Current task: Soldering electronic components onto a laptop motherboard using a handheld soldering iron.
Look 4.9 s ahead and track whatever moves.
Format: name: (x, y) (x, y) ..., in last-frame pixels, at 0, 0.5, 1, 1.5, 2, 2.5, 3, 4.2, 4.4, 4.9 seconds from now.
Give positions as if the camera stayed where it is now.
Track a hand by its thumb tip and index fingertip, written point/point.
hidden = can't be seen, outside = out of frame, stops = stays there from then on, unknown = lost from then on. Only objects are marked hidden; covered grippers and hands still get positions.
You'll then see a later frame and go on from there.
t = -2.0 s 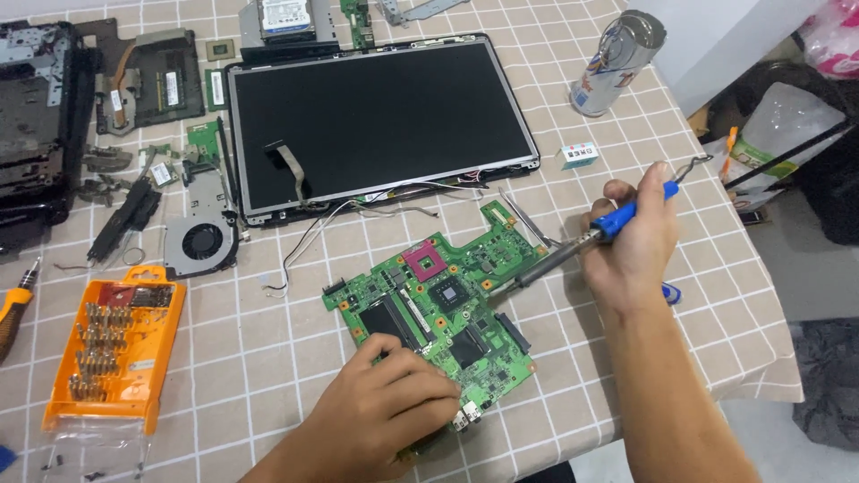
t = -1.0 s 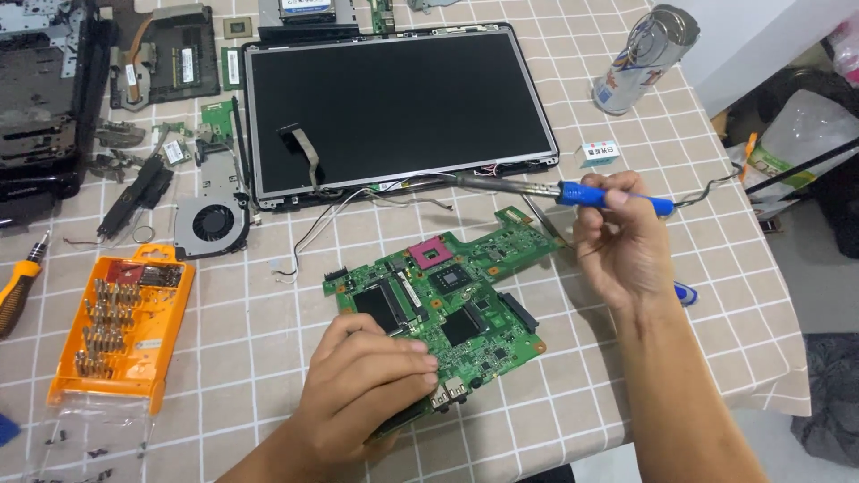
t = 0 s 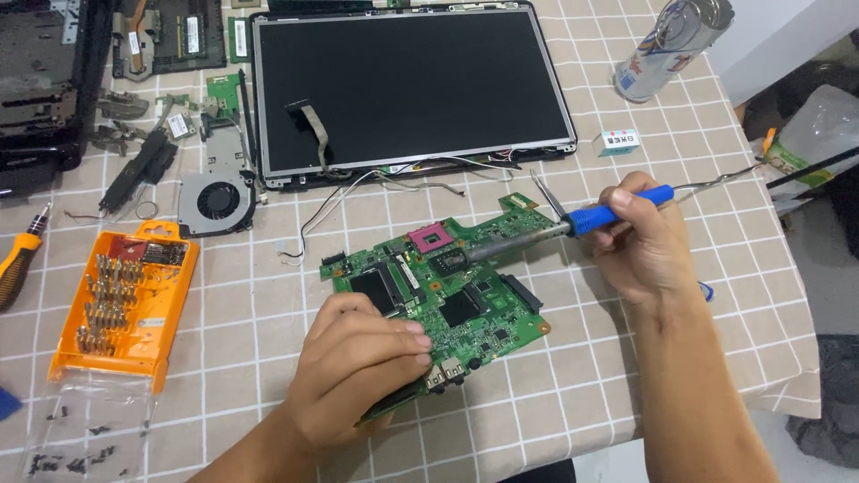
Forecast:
left hand: (396, 405)/(428, 356) (398, 403)/(426, 356) (399, 394)/(427, 355) (404, 394)/(427, 355) (400, 401)/(427, 356) (400, 403)/(427, 358) (400, 407)/(429, 357) (409, 393)/(431, 361) (406, 403)/(432, 362) (403, 404)/(430, 358)

